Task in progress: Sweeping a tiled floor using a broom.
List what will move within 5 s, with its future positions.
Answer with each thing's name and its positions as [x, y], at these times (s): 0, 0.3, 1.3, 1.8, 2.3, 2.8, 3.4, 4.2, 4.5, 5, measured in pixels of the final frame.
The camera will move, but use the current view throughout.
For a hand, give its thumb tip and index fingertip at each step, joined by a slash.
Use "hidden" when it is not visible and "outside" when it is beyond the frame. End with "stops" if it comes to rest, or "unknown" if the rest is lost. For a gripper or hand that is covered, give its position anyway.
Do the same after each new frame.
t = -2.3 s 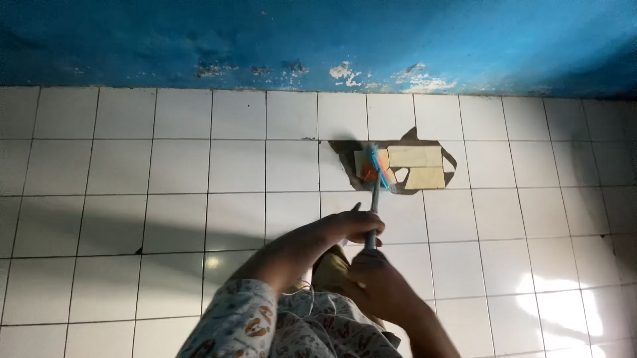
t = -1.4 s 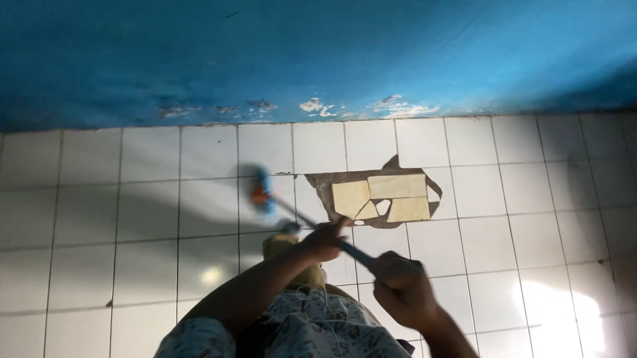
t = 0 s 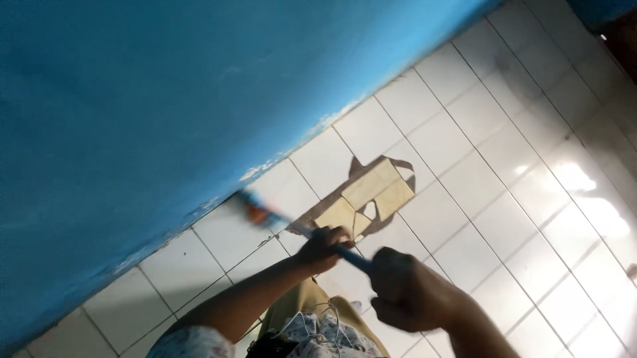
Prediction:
blue and orange broom with gray handle: [311, 235] [379, 179] [489, 331] [502, 296] outside outside outside outside outside outside
left hand: [350, 245]/[347, 242] [397, 209]/[397, 206] outside [484, 336]/[482, 323] outside outside outside outside outside outside
right hand: [372, 297]/[398, 294] [401, 271]/[422, 281] outside outside outside outside outside outside outside outside

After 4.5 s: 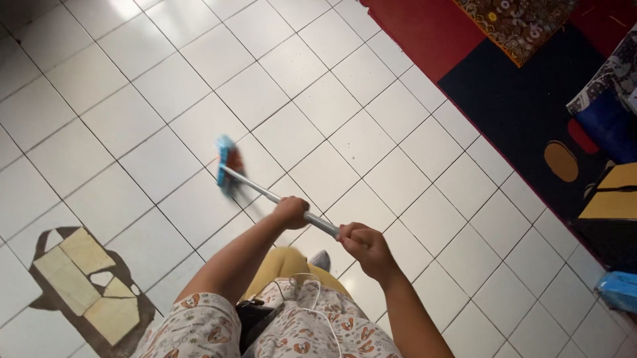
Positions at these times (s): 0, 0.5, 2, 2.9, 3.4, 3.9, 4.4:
blue and orange broom with gray handle: [283, 202] [361, 201] [439, 188] [273, 193] [384, 162] [285, 184] [295, 135]
left hand: [309, 220]/[304, 217] [401, 214]/[379, 217] [457, 207]/[451, 204] [308, 198]/[302, 197] [405, 183]/[400, 176] [321, 192]/[319, 188] [329, 128]/[320, 130]
right hand: [345, 244]/[360, 255] [493, 257]/[489, 262] [539, 224]/[549, 242] [366, 191]/[362, 197] [418, 201]/[421, 206] [376, 182]/[374, 181] [406, 62]/[393, 67]

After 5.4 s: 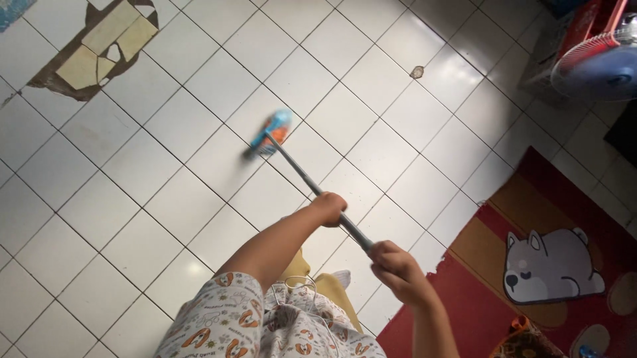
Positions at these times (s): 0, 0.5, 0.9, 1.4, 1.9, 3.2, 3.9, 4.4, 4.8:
blue and orange broom with gray handle: [318, 193] [400, 211] [508, 287] [480, 246] [424, 205] [335, 161] [215, 191] [231, 203] [239, 122]
left hand: [339, 221]/[340, 217] [430, 250]/[420, 239] [526, 337]/[530, 317] [478, 278]/[475, 274] [436, 233]/[436, 231] [355, 184]/[358, 181] [279, 192]/[263, 191] [286, 188]/[283, 186] [296, 125]/[292, 122]
right hand: [373, 270]/[389, 279] [527, 314]/[504, 309] [552, 336]/[556, 334] [581, 333]/[608, 353] [523, 274]/[534, 292] [385, 212]/[401, 225] [288, 166]/[302, 168] [267, 180]/[279, 184] [269, 161]/[284, 153]

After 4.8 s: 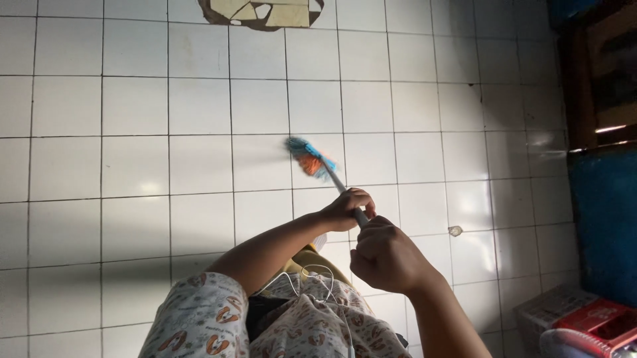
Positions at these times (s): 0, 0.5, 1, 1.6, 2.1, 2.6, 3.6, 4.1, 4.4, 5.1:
blue and orange broom with gray handle: [342, 190] [352, 128] [242, 158] [304, 94] [318, 21] [261, 39] outside outside outside outside
left hand: [368, 218]/[368, 215] [370, 167]/[363, 161] [290, 180]/[283, 173] [334, 131]/[334, 127] [361, 60]/[356, 51] [300, 70]/[297, 68] [292, 8]/[292, 3] [283, 19]/[293, 11] outside outside
right hand: [358, 256]/[379, 266] [359, 205]/[378, 209] [311, 172]/[321, 174] [293, 136]/[310, 141] [360, 44]/[369, 30] [319, 23]/[333, 19] outside outside outside outside

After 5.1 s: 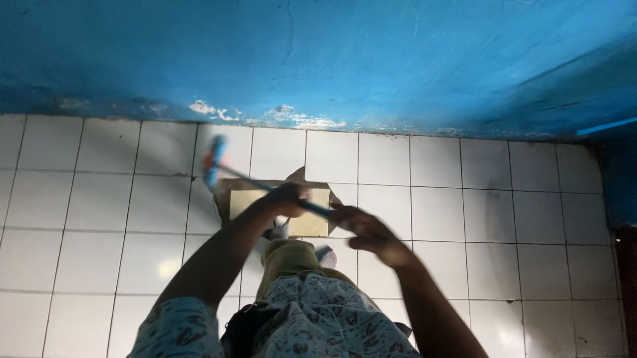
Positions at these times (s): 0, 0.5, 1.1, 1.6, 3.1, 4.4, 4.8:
blue and orange broom with gray handle: [279, 193] [336, 201] [489, 232] [396, 249] outside outside outside
left hand: [307, 210]/[305, 207] [358, 230]/[353, 228] [471, 282]/[473, 273] [404, 288]/[406, 277] outside outside outside
right hand: [347, 245]/[331, 221] [397, 244]/[395, 245] [463, 299]/[480, 311] [494, 339]/[485, 331] outside outside outside

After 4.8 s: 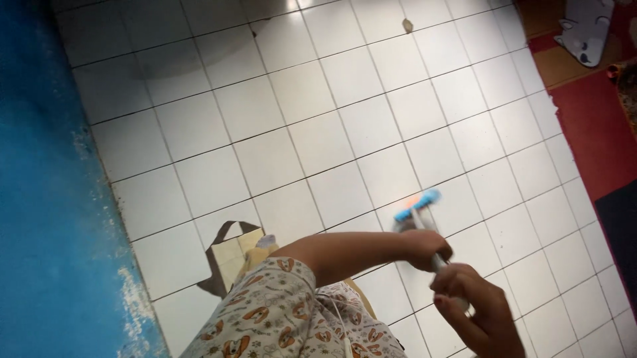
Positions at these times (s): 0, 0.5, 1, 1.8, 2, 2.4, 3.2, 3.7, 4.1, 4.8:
blue and orange broom with gray handle: [430, 247] [334, 181] [439, 184] [444, 176] [392, 151] [539, 168] [491, 161] [576, 156] outside [553, 92]
left hand: [439, 271]/[438, 266] [355, 212]/[352, 206] [472, 209]/[451, 207] [442, 211]/[439, 209] [398, 190]/[398, 189] [553, 206]/[538, 199] [486, 195]/[483, 191] [570, 192]/[559, 187] outside/[631, 197] [542, 121]/[537, 120]
right hand: [442, 299]/[447, 297] [411, 244]/[422, 253] [612, 276]/[595, 271] [554, 241]/[556, 247] [473, 220]/[475, 226] outside [598, 222]/[609, 237] outside outside outside

